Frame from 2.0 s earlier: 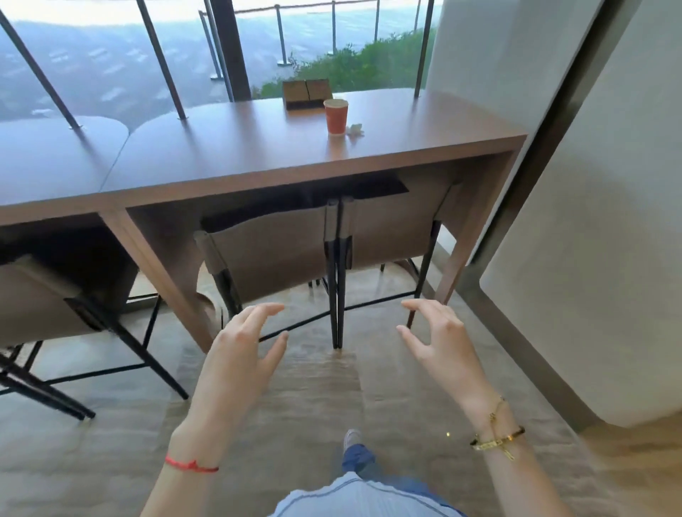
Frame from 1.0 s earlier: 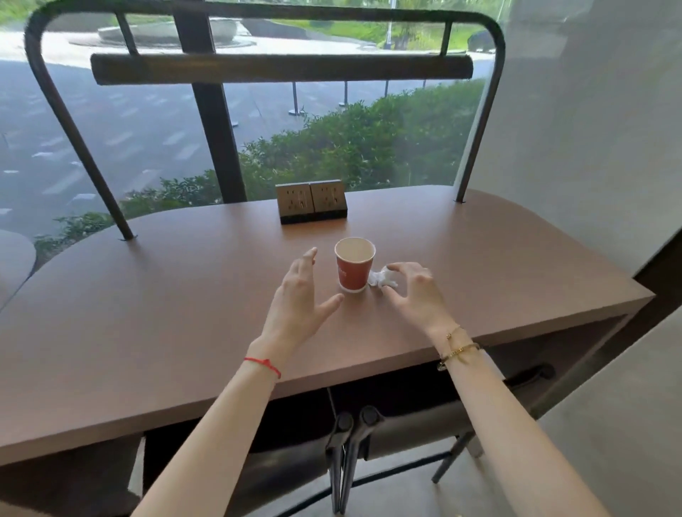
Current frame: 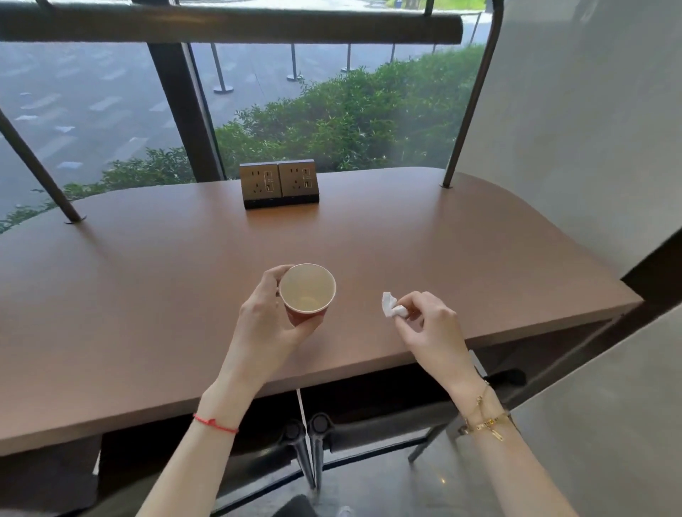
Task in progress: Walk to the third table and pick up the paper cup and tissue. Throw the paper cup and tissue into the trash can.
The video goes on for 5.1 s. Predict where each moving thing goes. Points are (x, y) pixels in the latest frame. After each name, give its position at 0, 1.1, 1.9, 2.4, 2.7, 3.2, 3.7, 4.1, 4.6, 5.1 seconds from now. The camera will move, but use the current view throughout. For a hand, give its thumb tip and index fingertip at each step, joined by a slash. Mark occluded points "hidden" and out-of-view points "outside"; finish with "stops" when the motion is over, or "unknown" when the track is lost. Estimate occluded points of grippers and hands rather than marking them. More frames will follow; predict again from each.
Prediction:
red paper cup: (306, 294) outside hidden hidden hidden hidden hidden hidden hidden hidden
left hand: (326, 318)/(299, 272) outside unknown

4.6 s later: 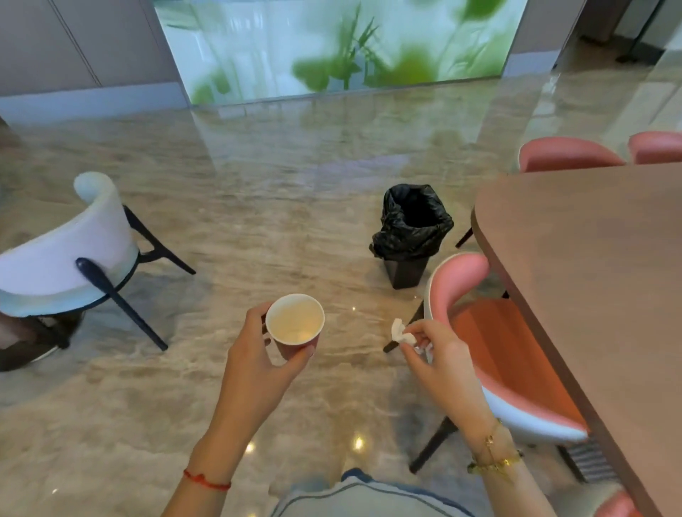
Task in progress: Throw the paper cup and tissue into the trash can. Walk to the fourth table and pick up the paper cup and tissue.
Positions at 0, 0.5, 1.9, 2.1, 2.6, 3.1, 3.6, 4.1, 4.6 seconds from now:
red paper cup: (294, 324) (331, 209) (411, 184) (413, 189) (413, 189) hidden hidden hidden hidden
crumpled white tissue: (402, 333) (396, 198) (433, 151) (427, 142) hidden hidden hidden hidden hidden
left hand: (316, 348)/(284, 304) (348, 188)/(331, 164) (417, 143)/(412, 134) (409, 132)/(408, 127) (376, 121)/(373, 117) (312, 138)/(304, 133) (215, 173)/(198, 170) (111, 205)/(90, 206) outside
right hand: (405, 345)/(404, 339) (397, 206)/(397, 204) (438, 149)/(441, 149) (439, 141)/(442, 139) (419, 123)/(420, 119) (347, 124)/(342, 121) (240, 148)/(230, 145) (138, 174)/(124, 173) outside

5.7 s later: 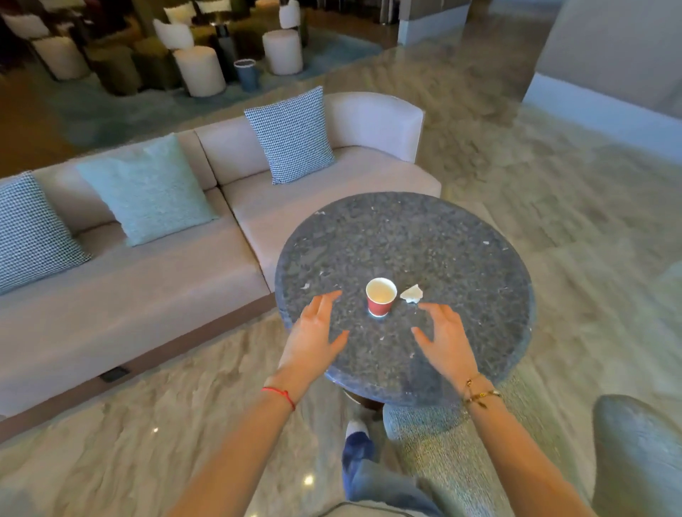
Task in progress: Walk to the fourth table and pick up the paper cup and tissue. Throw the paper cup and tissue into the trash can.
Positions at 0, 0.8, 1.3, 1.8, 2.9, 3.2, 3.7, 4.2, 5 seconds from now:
red paper cup: (380, 297) (380, 298) (379, 298) (359, 286) outside outside hidden hidden hidden
crumpled white tissue: (411, 293) (407, 294) (406, 304) (416, 292) outside outside hidden hidden hidden
left hand: (347, 331)/(339, 291) (383, 305)/(374, 269) (383, 298)/(376, 270) (363, 293)/(358, 261) outside outside unknown
right hand: (415, 328)/(421, 306) (407, 294)/(412, 284) (410, 298)/(409, 296) (415, 290)/(416, 282) outside outside unknown

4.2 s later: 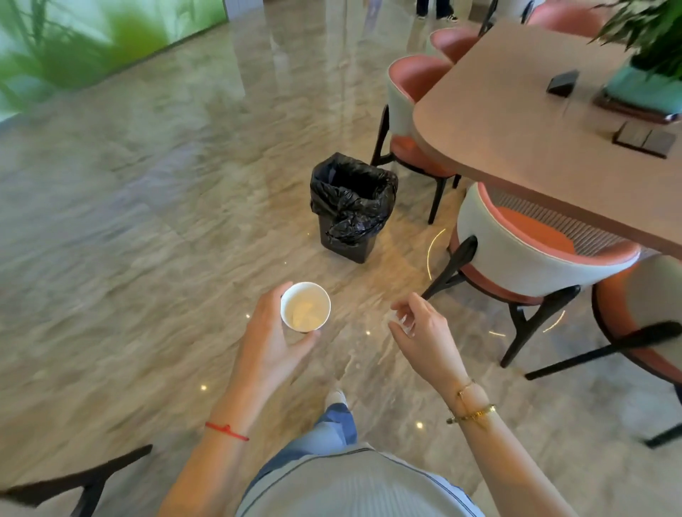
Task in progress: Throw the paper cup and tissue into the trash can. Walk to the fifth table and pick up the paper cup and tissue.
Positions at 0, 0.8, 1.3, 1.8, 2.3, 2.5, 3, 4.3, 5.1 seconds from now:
red paper cup: (305, 309) (330, 131) (340, 121) (340, 135) (347, 139) (347, 139) hidden hidden hidden
crumpled white tissue: (399, 319) (381, 132) (373, 114) (364, 115) hidden hidden hidden hidden hidden
left hand: (318, 332)/(294, 285) (338, 131)/(328, 107) (344, 116)/(337, 100) (339, 114)/(341, 106) (345, 88)/(350, 87) (360, 84)/(367, 82) (424, 115)/(439, 111) outside unknown
right hand: (392, 322)/(395, 312) (380, 130)/(382, 127) (373, 112)/(375, 111) (371, 112)/(376, 112) (384, 101)/(391, 99) (393, 103)/(403, 99) (421, 156)/(441, 154) outside unknown

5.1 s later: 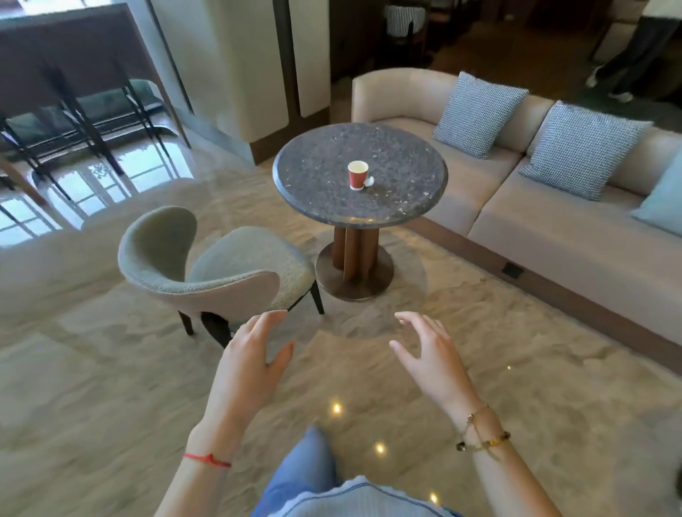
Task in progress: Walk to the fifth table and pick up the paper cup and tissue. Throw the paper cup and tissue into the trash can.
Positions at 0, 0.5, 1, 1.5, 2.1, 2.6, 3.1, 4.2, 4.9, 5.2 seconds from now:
red paper cup: (358, 175) (358, 175) (358, 175) (358, 175) (358, 172) (332, 164) (280, 209) outside hidden hidden
crumpled white tissue: (369, 181) (369, 181) (369, 181) (369, 181) (371, 181) (361, 163) (309, 186) outside hidden hidden
left hand: (290, 344)/(284, 315) (323, 192)/(319, 169) (349, 164)/(340, 145) (365, 169)/(350, 152) (367, 166)/(352, 156) (344, 159)/(325, 147) (301, 196)/(269, 191) outside unknown
right hand: (392, 343)/(394, 316) (380, 200)/(382, 187) (381, 162)/(384, 155) (375, 178)/(371, 167) (372, 177)/(373, 178) (365, 159)/(366, 158) (311, 180)/(312, 178) outside unknown

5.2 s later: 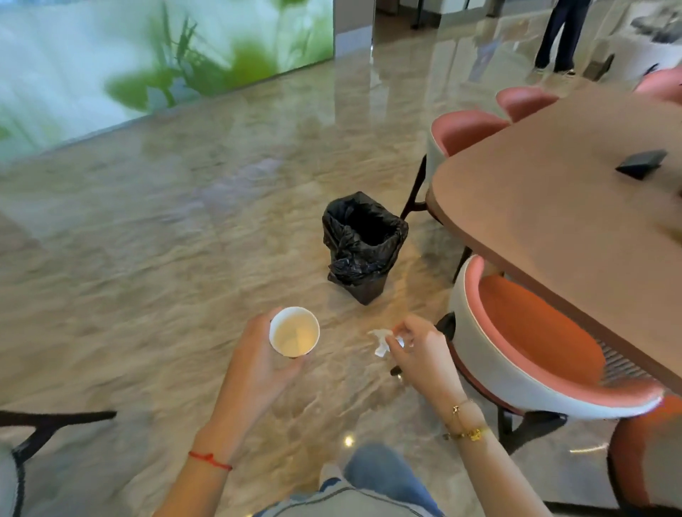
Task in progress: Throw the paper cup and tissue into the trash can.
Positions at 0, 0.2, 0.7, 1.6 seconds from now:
red paper cup: (293, 333) (311, 265) (344, 173) (354, 155)
crumpled white tissue: (383, 341) (383, 278) (390, 186) hidden
left hand: (310, 356)/(286, 309) (321, 283)/(305, 246) (354, 183)/(341, 162) (345, 146)/(343, 140)
right hand: (390, 338)/(395, 339) (390, 274)/(392, 275) (394, 181)/(395, 182) (376, 149)/(380, 147)

